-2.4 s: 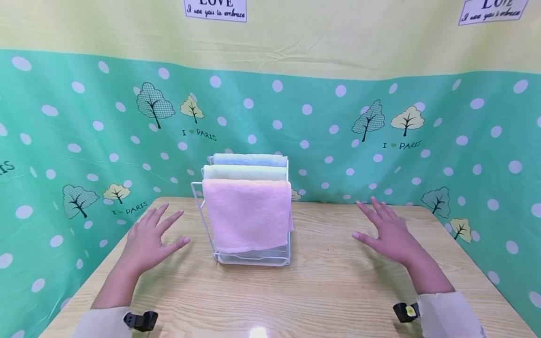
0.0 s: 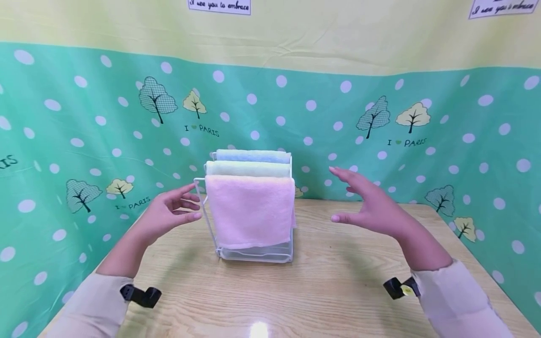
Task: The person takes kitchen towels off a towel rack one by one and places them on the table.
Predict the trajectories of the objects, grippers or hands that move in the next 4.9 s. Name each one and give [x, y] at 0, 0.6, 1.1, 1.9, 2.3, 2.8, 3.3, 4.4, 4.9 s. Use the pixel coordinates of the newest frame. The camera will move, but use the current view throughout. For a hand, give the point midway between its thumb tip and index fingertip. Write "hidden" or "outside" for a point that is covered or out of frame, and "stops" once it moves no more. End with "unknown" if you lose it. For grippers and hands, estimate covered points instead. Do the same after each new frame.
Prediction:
pink towel: [251, 210] [251, 210] [251, 210] [251, 210] [251, 210] [251, 210] [249, 212] [248, 206] [246, 181]
left hand: [194, 199] [199, 201] [202, 206] stops
right hand: [329, 194] [310, 188] [292, 187] [264, 188] [256, 183] [248, 180] [241, 184] [239, 177] [250, 145]

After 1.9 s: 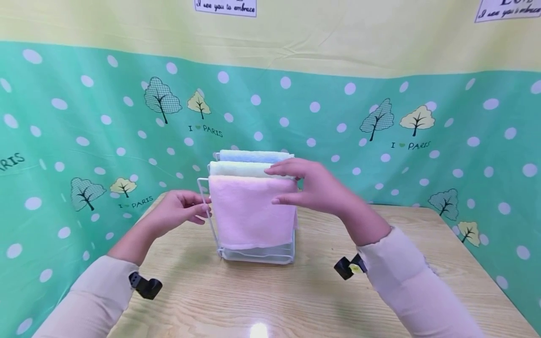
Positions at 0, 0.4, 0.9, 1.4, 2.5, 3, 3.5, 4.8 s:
pink towel: [253, 211] [253, 211] [253, 211] [253, 212] [252, 206] [250, 181] [258, 169] [298, 141]
right hand: [267, 188] [260, 183] [252, 181] [245, 185] [243, 178] [255, 146] [268, 130] [325, 103]

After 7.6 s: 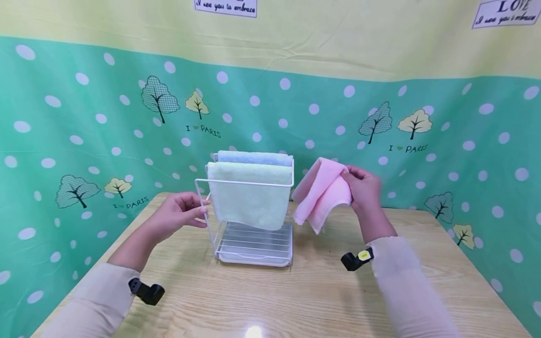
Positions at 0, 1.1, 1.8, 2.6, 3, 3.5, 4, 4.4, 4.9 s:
pink towel: [322, 192] [329, 218] [336, 230] [336, 231] [333, 230] [325, 226] stops
right hand: [342, 168] [354, 203] [361, 222] [354, 238] [349, 239] [341, 235] [341, 225] [338, 216] [333, 207]

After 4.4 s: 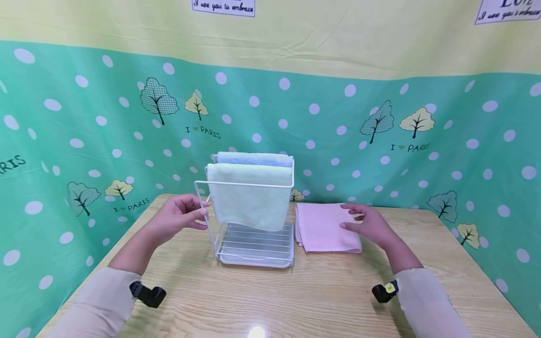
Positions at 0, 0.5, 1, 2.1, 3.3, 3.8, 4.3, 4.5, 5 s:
right hand: [340, 217] [334, 208] [327, 199] [313, 186] [283, 167] [273, 166] [261, 166] [258, 167] [249, 174]

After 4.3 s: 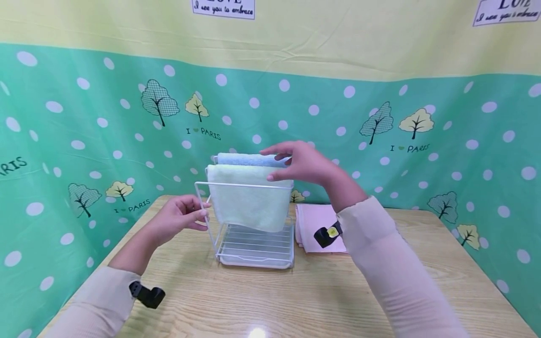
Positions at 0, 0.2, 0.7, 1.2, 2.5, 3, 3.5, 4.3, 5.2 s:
light green towel: [251, 196] [251, 196] [251, 196] [250, 197] [253, 174] [258, 156] [266, 148] [306, 137] [345, 152]
right hand: [261, 167] [258, 168] [249, 174] [247, 175] [257, 141] [270, 123] [287, 113] [331, 98] [364, 111]

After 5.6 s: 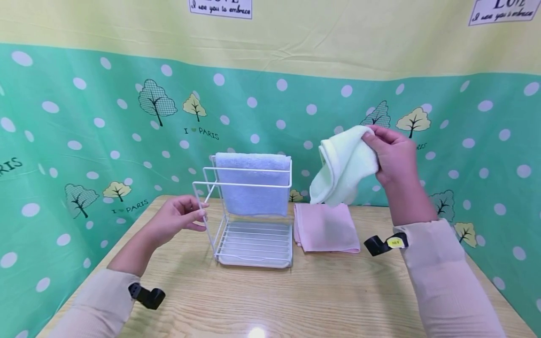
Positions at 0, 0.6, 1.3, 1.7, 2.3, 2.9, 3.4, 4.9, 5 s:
light green towel: [344, 165] [346, 183] [348, 207] [369, 214] [389, 236] [390, 237] [389, 237] [384, 233] [385, 232]
right hand: [361, 128] [362, 150] [367, 181] [395, 200] [416, 230] [416, 244] [404, 243] [394, 250] [395, 249]

